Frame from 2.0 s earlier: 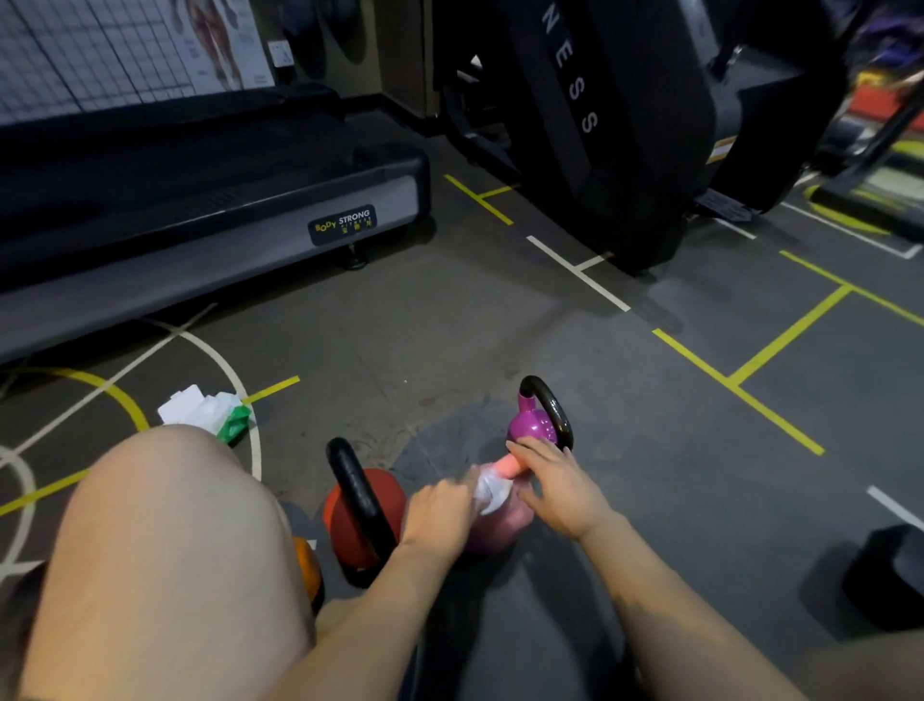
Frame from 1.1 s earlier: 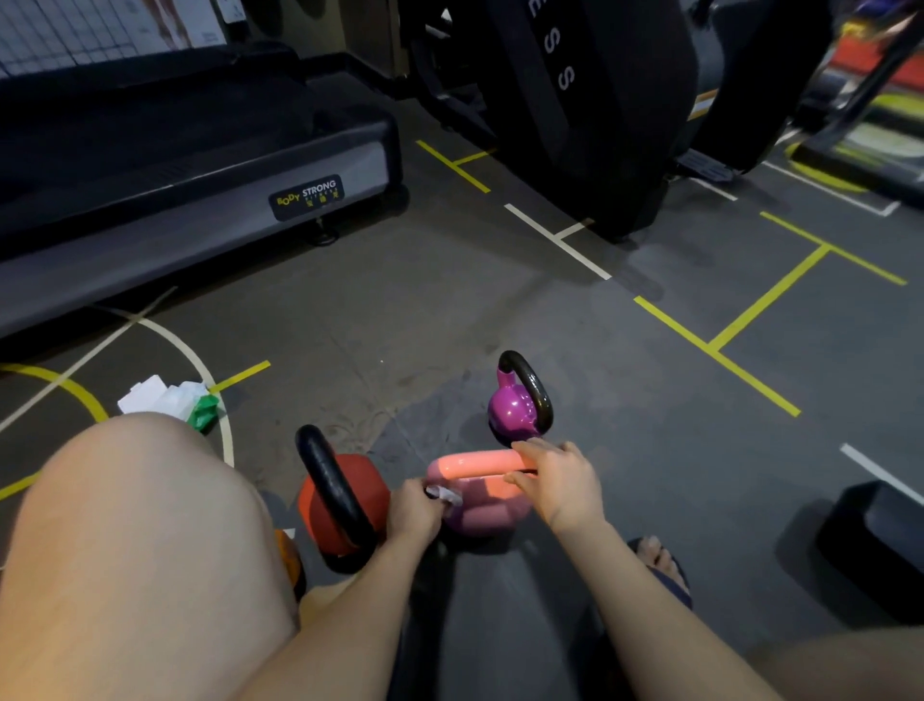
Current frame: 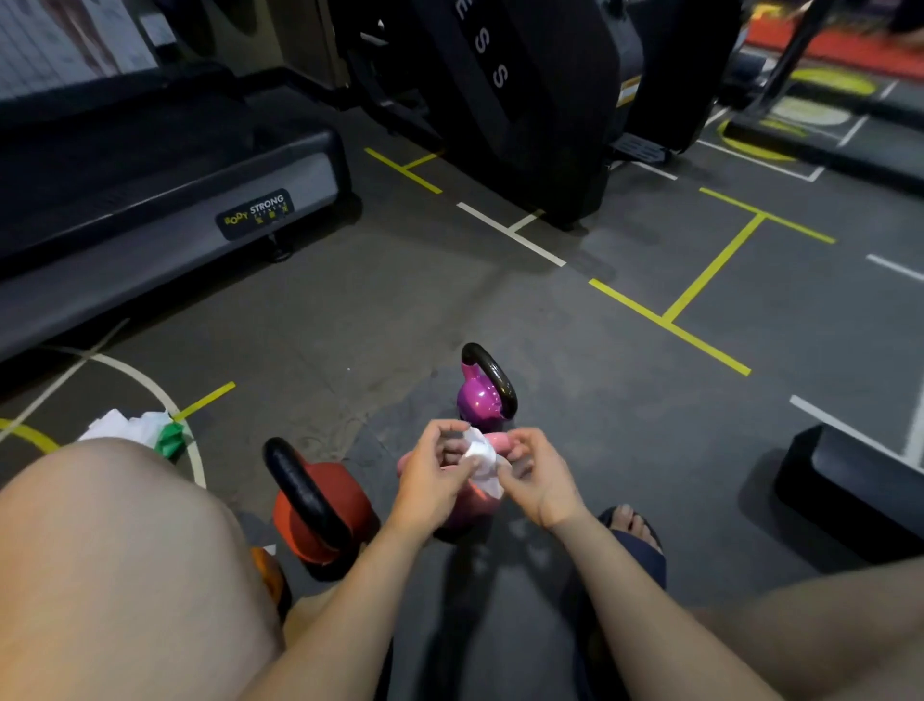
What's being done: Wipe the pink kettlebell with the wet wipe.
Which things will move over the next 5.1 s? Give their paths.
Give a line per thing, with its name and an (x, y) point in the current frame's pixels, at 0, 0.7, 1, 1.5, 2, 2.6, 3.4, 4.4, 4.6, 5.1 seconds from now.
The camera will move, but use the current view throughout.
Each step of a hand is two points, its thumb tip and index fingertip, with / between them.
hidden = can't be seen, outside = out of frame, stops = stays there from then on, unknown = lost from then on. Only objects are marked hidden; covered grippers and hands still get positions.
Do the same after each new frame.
pink kettlebell: (465, 496) (468, 474) (467, 472) (463, 472) (458, 477) (463, 475) (454, 482) (457, 495) (471, 486) (456, 482)
white wet wipe: (482, 461) (510, 456) (496, 481) (490, 476) (498, 462) (495, 450) (481, 456) (430, 465) (459, 466) (428, 460)
left hand: (474, 465)/(469, 436) (443, 460)/(445, 426) (437, 479)/(452, 444) (431, 478)/(452, 444) (424, 477)/(454, 445) (423, 477)/(454, 444) (427, 474)/(416, 439) (419, 467)/(410, 407) (456, 480)/(447, 424) (429, 476)/(436, 440)
right hand: (500, 471)/(504, 445) (503, 468)/(507, 428) (485, 470)/(488, 450) (486, 468)/(488, 434) (478, 466)/(499, 424) (479, 457)/(482, 448) (471, 470)/(472, 442) (436, 488)/(433, 405) (459, 482)/(470, 428) (464, 471)/(474, 441)

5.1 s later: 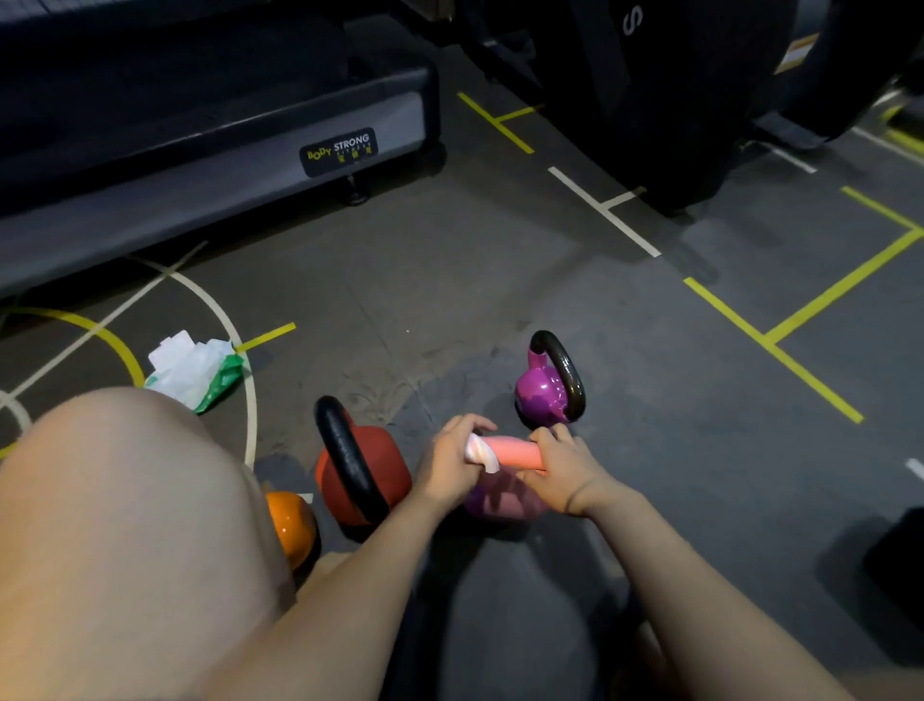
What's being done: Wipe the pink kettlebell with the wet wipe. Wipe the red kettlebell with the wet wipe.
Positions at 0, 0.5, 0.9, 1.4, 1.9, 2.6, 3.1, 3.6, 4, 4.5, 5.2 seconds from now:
pink kettlebell: (505, 481) (504, 478) (502, 482) (486, 483) (478, 405) (489, 411) (484, 403) stops
red kettlebell with black handle: (360, 468) (360, 468) (360, 468) (360, 468) (360, 468) (360, 468) (360, 468) (360, 468) (360, 468) (356, 473) (376, 485)
white wet wipe: (481, 452) (458, 465) (454, 458) (407, 402) (363, 405) (427, 377) (473, 350) (313, 395) (306, 405) (383, 362) (421, 384)
left hand: (479, 471)/(493, 433) (479, 478)/(479, 447) (469, 471)/(462, 461) (425, 396)/(418, 410) (368, 418)/(379, 399) (440, 374)/(437, 379) (462, 368)/(447, 359) (305, 398)/(311, 391) (295, 396)/(302, 395) (369, 414)/(331, 443) (378, 466)/(373, 445)
right hand: (516, 473)/(532, 441) (523, 473)/(534, 441) (514, 476)/(533, 451) (483, 455)/(497, 454) (473, 376)/(494, 385) (467, 364)/(481, 338) (492, 302)/(511, 314) (310, 392)/(327, 383) (303, 383)/(295, 375) (379, 359)/(396, 359) (444, 374)/(434, 392)

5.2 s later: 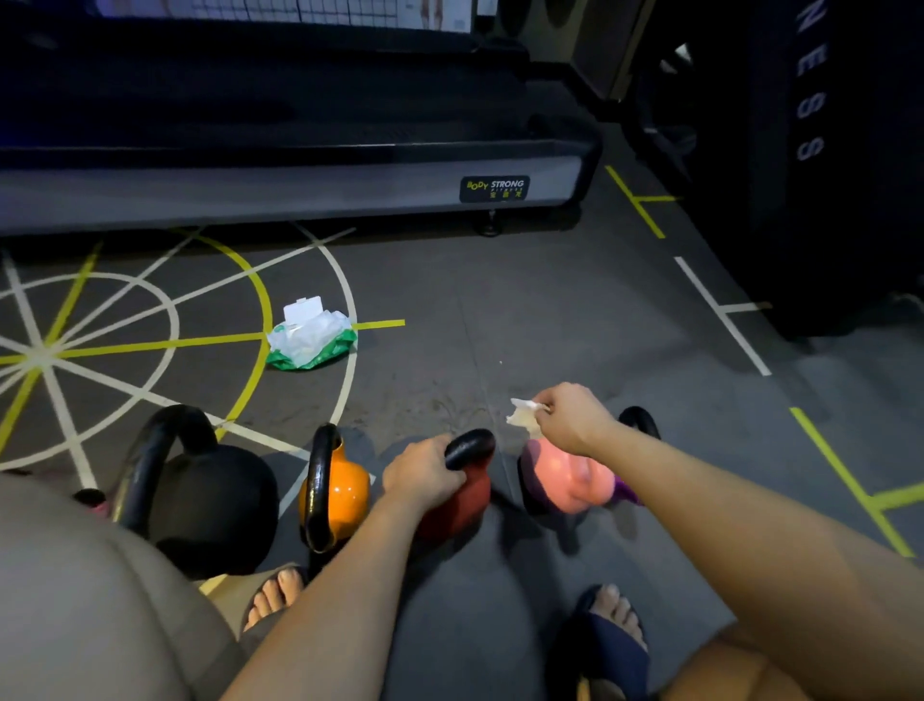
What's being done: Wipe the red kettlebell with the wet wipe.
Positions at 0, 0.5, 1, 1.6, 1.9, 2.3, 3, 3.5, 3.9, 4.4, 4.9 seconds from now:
white wet wipe: (525, 416) (525, 448) (515, 480) (508, 488) (521, 451) (523, 482) (537, 472) (508, 436) (519, 450) (520, 447) (493, 441)
left hand: (462, 475)/(460, 455) (454, 490)/(456, 469) (472, 476)/(471, 460) (473, 476)/(476, 460) (476, 479)/(480, 459) (475, 476)/(477, 459) stops
right hand: (550, 415)/(535, 428) (539, 442)/(534, 453) (512, 465)/(505, 480) (511, 468)/(503, 468) (518, 448)/(509, 450) (517, 473)/(513, 486) (531, 466)/(534, 456) (508, 454)/(500, 434) (516, 464)/(512, 444) (516, 473)/(510, 441) (509, 468)/(495, 430)

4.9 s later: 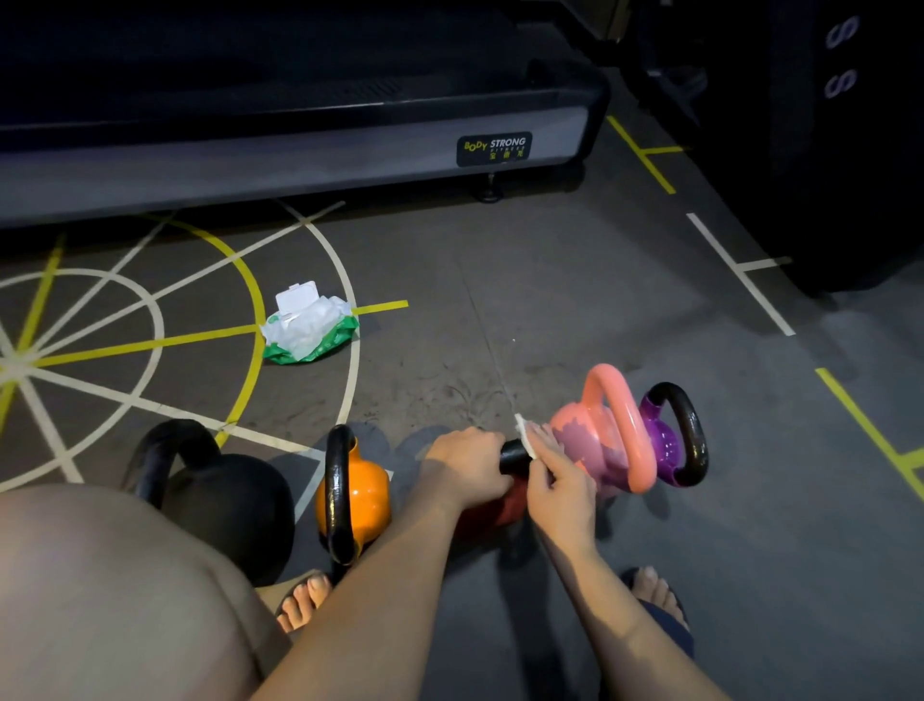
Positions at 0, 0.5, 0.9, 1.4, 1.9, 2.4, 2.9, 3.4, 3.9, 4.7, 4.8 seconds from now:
white wet wipe: (525, 435) (524, 434) (550, 440) (547, 435) (548, 445) (515, 442) (508, 444) (529, 438) (505, 447) (518, 446) (515, 444)
left hand: (509, 472)/(500, 454) (509, 472)/(500, 459) (508, 473)/(500, 461) (509, 472)/(497, 452) (488, 496)/(458, 466) (472, 488)/(456, 472) (464, 489)/(454, 467) (465, 487)/(459, 466) stops
right hand: (544, 463)/(527, 424) (541, 466)/(519, 422) (558, 467)/(547, 431) (551, 483)/(538, 430) (545, 469)/(546, 442) (535, 464)/(505, 426) (523, 471)/(497, 426) (544, 465)/(532, 417) (511, 488)/(484, 445) (521, 482)/(498, 433) (538, 467)/(517, 423)

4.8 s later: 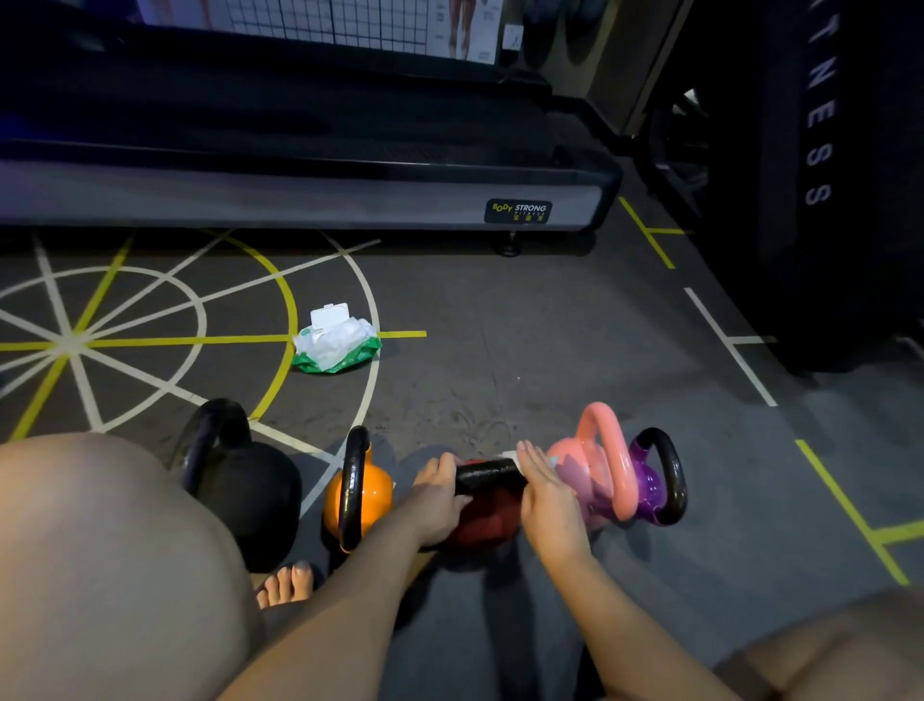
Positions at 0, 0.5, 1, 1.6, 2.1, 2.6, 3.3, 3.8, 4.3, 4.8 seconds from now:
red kettlebell with black handle: (485, 503) (475, 503) (469, 508) (476, 506) (461, 510) (469, 508) (476, 503) (467, 509) (465, 515) (474, 508)
white wet wipe: (514, 458) (494, 459) (510, 463) (514, 461) (449, 476) hidden hidden hidden (455, 487) (443, 466)
left hand: (467, 492)/(463, 469) (453, 498)/(455, 474) (451, 501)/(446, 468) (453, 503)/(443, 465) (442, 505)/(444, 466) (428, 499)/(435, 474) (431, 507)/(438, 468) (450, 506)/(438, 465) (439, 507)/(424, 427) (422, 480)/(427, 433)
right hand: (533, 481)/(518, 440) (480, 501)/(460, 463) (521, 472)/(515, 433) (543, 489)/(516, 451) (476, 497)/(446, 469) (436, 522)/(424, 486) (446, 497)/(434, 481) (491, 491)/(471, 447) (478, 490)/(478, 431) (483, 484)/(482, 450)

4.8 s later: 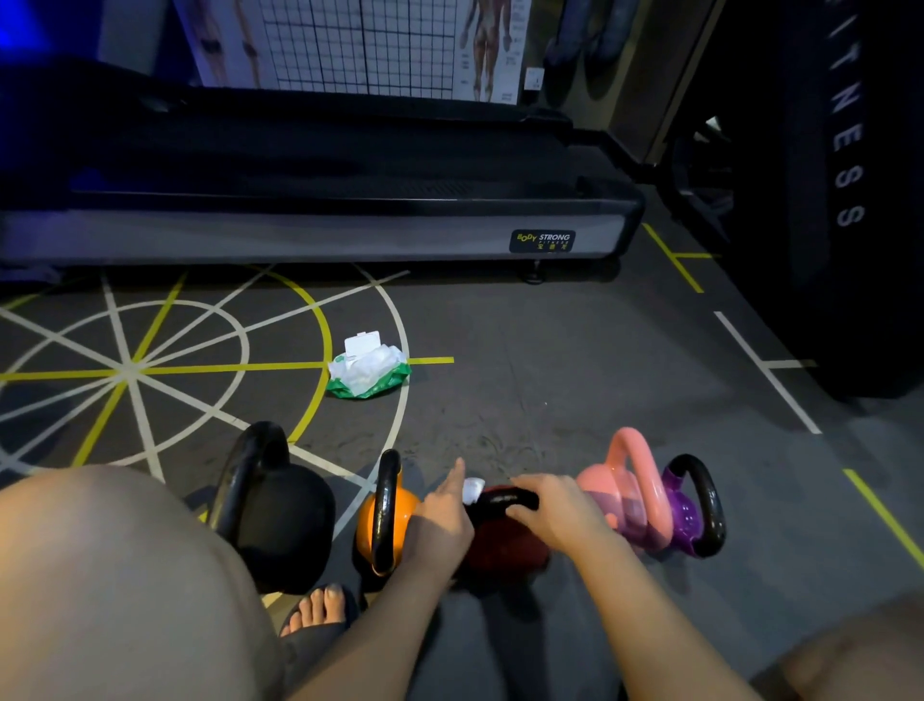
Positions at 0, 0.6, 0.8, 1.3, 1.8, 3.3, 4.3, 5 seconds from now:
white wet wipe: (472, 490) (491, 486) (485, 485) (455, 501) (495, 473) (528, 474) (516, 465) (505, 463)
left hand: (452, 504)/(457, 457) (487, 493)/(487, 488) (475, 491)/(477, 488) (446, 512)/(452, 488) (490, 492)/(496, 463) (517, 495)/(534, 483) (508, 500)/(521, 474) (508, 493)/(518, 483)
right hand: (513, 509)/(511, 475) (515, 509)/(533, 495) (515, 512)/(535, 500) (510, 507)/(534, 489) (515, 510)/(544, 503) stops

